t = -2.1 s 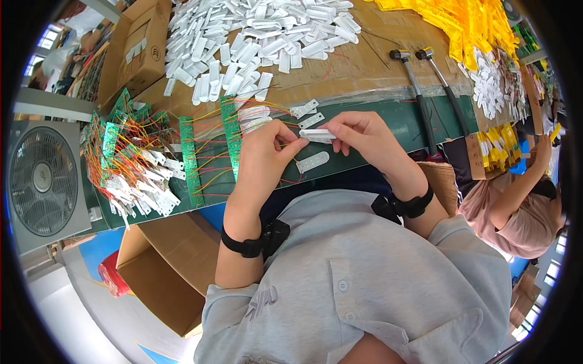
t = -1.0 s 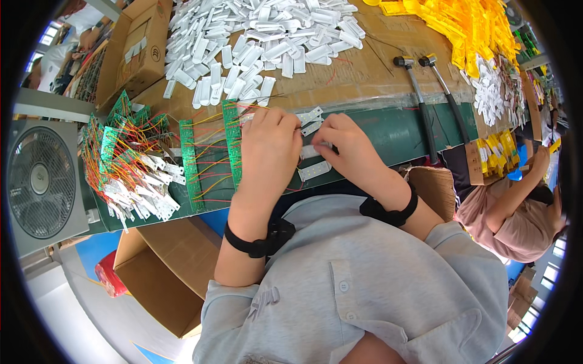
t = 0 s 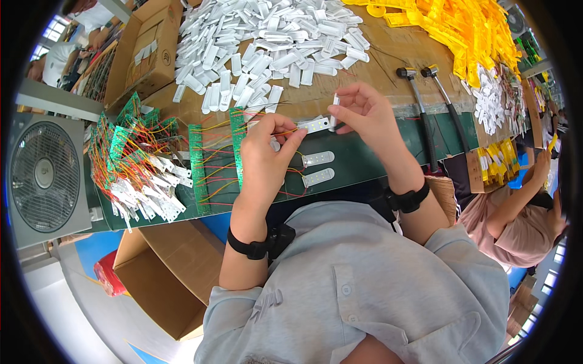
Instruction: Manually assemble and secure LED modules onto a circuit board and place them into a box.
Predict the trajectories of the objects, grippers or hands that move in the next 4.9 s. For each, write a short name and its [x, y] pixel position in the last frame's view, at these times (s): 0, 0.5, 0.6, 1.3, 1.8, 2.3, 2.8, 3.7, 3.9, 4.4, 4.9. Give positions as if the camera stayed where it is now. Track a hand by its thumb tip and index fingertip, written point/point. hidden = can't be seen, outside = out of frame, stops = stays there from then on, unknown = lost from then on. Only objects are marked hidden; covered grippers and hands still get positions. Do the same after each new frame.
white plastic LED cover: [335, 111] [319, 128] [319, 127] [313, 128] [300, 126] [314, 141] [318, 145] stops
white plastic LED cover: [325, 70] [325, 70] [325, 70] [325, 70] [325, 70] [325, 70] [325, 70] [333, 106] [330, 118] [316, 109] [314, 106]
left hand: [301, 132]/[290, 129] [300, 132]/[288, 132] [299, 133]/[287, 133] [296, 131]/[285, 131] [288, 134]/[282, 134] [289, 131]/[288, 127] [296, 134]/[294, 123] [291, 115]/[287, 113] [288, 112]/[282, 110] [294, 111]/[285, 110] [298, 112]/[290, 107]
right hand: [331, 107]/[334, 94] [327, 111]/[321, 113] [327, 111]/[322, 113] [320, 129]/[318, 120] [308, 125]/[306, 118] [323, 138]/[319, 135] [324, 102]/[326, 100] [338, 111]/[331, 93] [328, 119]/[321, 105] [321, 108]/[324, 100] [328, 102]/[326, 102]

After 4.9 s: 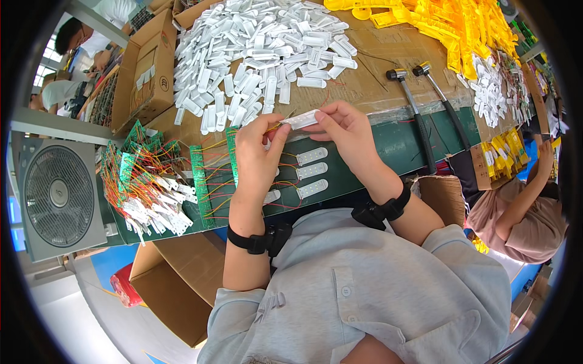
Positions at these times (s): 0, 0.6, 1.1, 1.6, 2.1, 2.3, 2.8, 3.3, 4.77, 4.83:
white plastic LED cover: [302, 120] [297, 123] [297, 122] [299, 124] [297, 124] [296, 124] [290, 128] [302, 137] [293, 143] [293, 143]
white plastic LED cover: [311, 82] [311, 82] [311, 82] [311, 82] [311, 82] [311, 82] [311, 82] [311, 82] [286, 134] [287, 131]
left hand: [288, 127]/[281, 123] [284, 129]/[278, 113] [287, 130]/[281, 111] [284, 131]/[270, 105] [277, 131]/[264, 104] [273, 133]/[263, 106] [280, 141]/[274, 120] [260, 128]/[260, 119] [279, 141]/[268, 122] [277, 140]/[267, 121]
right hand: [317, 114]/[315, 114] [313, 119]/[311, 118] [310, 119]/[309, 116] [304, 126]/[303, 116] [303, 123]/[305, 116] [301, 124]/[302, 118] [298, 127]/[293, 121] [308, 129]/[304, 124] [291, 141]/[284, 131] [292, 137]/[286, 128]

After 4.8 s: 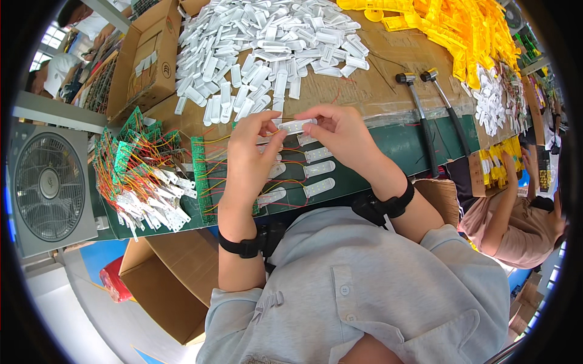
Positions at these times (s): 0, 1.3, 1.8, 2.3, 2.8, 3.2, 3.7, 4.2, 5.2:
green circuit board strip with wired LED modules: [236, 127] [236, 127] [236, 127] [236, 127] [245, 165] [244, 164] [245, 164] [244, 162] [245, 167]
white plastic LED cover: [297, 126] [290, 137] [292, 132] [294, 134] [316, 115] [306, 118] [314, 119] stops
left hand: [285, 135]/[277, 115] [273, 135]/[271, 128] [270, 135]/[268, 131] [271, 136]/[269, 133] [241, 158]/[230, 156] [243, 160]/[228, 153] [250, 169]/[239, 164] [271, 183]/[271, 176] [243, 179]/[237, 174]
right hand: [302, 133]/[295, 123] [295, 135]/[290, 133] [294, 133]/[293, 128] [296, 137]/[295, 127] [317, 113]/[316, 108] [313, 127]/[311, 119] [321, 159]/[315, 150] [332, 175]/[321, 166] [338, 156]/[333, 145]

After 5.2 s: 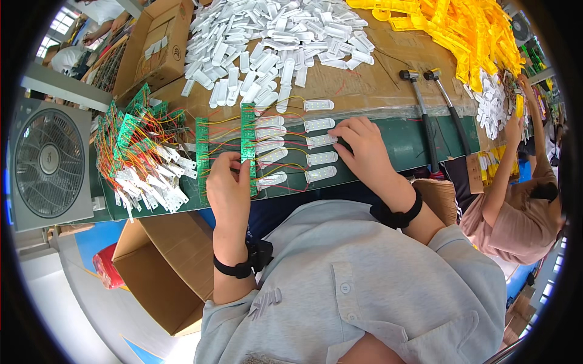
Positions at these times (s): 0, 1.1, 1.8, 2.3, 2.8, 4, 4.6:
green circuit board strip with wired LED modules: [248, 148] [249, 148] [249, 148] [250, 146] [246, 147] [227, 153] [227, 153]
white plastic LED cover: [322, 158] [322, 158] [322, 158] [322, 158] [322, 158] [299, 161] [295, 162]
white plastic LED cover: [322, 141] [320, 140] [321, 139] [323, 138] [317, 139] [303, 143] [303, 144]
left hand: [245, 162]/[239, 158] [246, 160]/[239, 156] [245, 153]/[239, 152] [246, 154]/[242, 153] [244, 157]/[238, 155] [222, 161]/[218, 159] [223, 160]/[218, 158]
right hand: [340, 146]/[335, 133] [330, 145]/[329, 136] [331, 144]/[330, 137] [334, 144]/[332, 135] [325, 144]/[324, 141] [308, 182]/[298, 161] [307, 191]/[300, 183]

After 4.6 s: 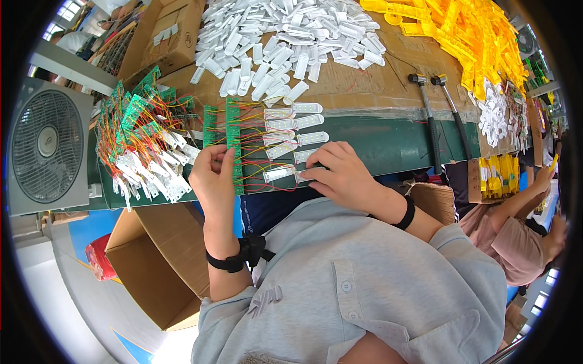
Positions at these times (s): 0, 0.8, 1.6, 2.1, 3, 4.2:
green circuit board strip with wired LED modules: hidden hidden hidden [129, 98] [129, 102] [56, 169]
left hand: [230, 150]/[225, 148] [231, 152]/[225, 150] [233, 153]/[227, 153] [231, 159]/[228, 157] [109, 121]/[100, 118] [56, 165]/[59, 175]
right hand: [314, 186]/[307, 178] [313, 172]/[306, 153] [316, 171]/[309, 149] [308, 155]/[305, 122] [394, 155]/[391, 148] unknown

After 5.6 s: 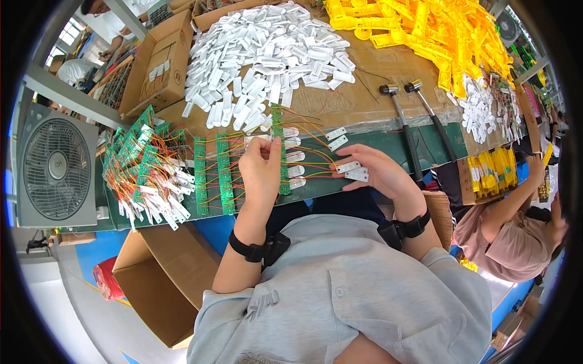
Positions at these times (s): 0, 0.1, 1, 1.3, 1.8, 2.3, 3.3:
white plastic LED cover: hidden hidden [336, 85] [352, 106] [347, 165] [338, 163] [331, 157]
left hand: [279, 138]/[273, 153] [276, 140]/[270, 154] [332, 182]/[329, 174] [328, 181]/[327, 174] [328, 165]/[320, 169] [329, 163]/[312, 172] [315, 167]/[310, 165]
right hand: [355, 149]/[338, 153] [351, 153]/[339, 153] [344, 87]/[344, 79] [355, 115]/[356, 106] [348, 175]/[348, 153] [341, 167]/[342, 157] [338, 160]/[333, 154]

